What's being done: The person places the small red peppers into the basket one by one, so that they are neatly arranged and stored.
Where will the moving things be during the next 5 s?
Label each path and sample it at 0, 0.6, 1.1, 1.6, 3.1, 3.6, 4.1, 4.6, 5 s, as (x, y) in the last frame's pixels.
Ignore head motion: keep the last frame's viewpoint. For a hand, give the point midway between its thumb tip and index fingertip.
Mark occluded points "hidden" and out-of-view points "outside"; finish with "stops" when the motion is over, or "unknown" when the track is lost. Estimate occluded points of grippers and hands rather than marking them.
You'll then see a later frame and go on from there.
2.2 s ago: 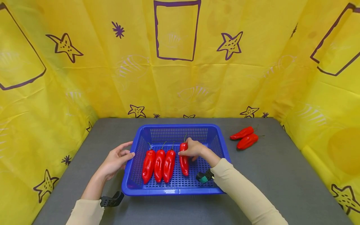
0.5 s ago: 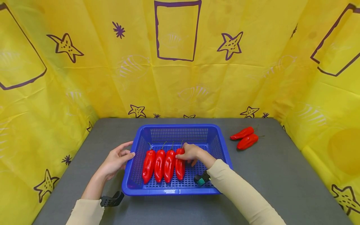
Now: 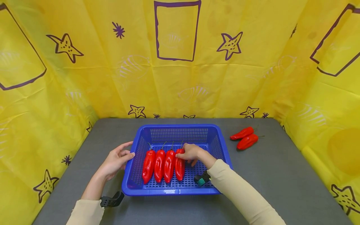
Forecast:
right hand: (178, 157) (179, 148) (179, 139) (186, 131) (241, 118) (254, 124) (257, 131) (257, 137) (255, 137)

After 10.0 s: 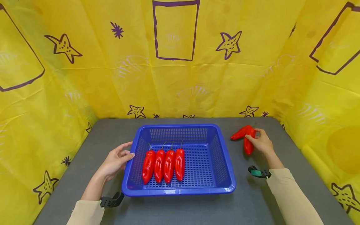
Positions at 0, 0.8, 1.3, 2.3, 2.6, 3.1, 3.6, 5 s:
small red pepper: (249, 142) (239, 136) (231, 133) (212, 135) (207, 138) (203, 142) (198, 148) (192, 159)
right hand: (251, 133) (240, 126) (231, 124) (210, 125) (205, 129) (199, 134) (194, 138) (187, 151)

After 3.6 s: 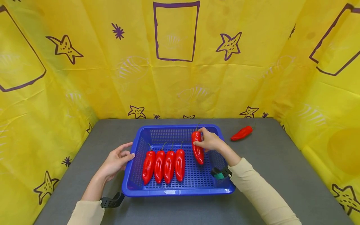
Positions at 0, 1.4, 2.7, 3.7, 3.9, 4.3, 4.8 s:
small red pepper: (198, 148) (192, 159) (190, 163) stops
right hand: (194, 139) (187, 152) (186, 155) (188, 152) (188, 148) (190, 138) (202, 124)

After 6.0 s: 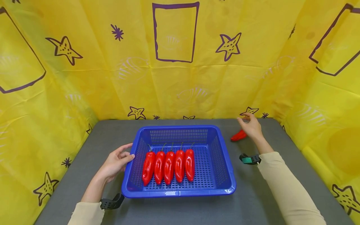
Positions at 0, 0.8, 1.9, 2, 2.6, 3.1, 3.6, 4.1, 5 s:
right hand: (241, 116) (251, 128) (247, 131) (246, 131) (245, 132) (245, 134) (245, 134) (244, 131) (238, 123)

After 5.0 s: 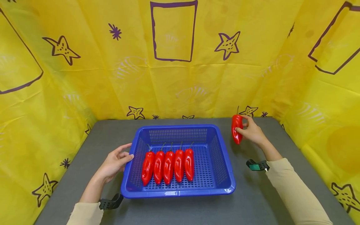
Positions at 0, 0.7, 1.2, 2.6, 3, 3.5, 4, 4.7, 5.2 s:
small red pepper: (237, 129) (227, 128) (220, 130) (202, 148) (200, 154) (201, 157) (200, 160) stops
right hand: (237, 122) (227, 121) (219, 123) (198, 141) (197, 147) (197, 152) (196, 154) stops

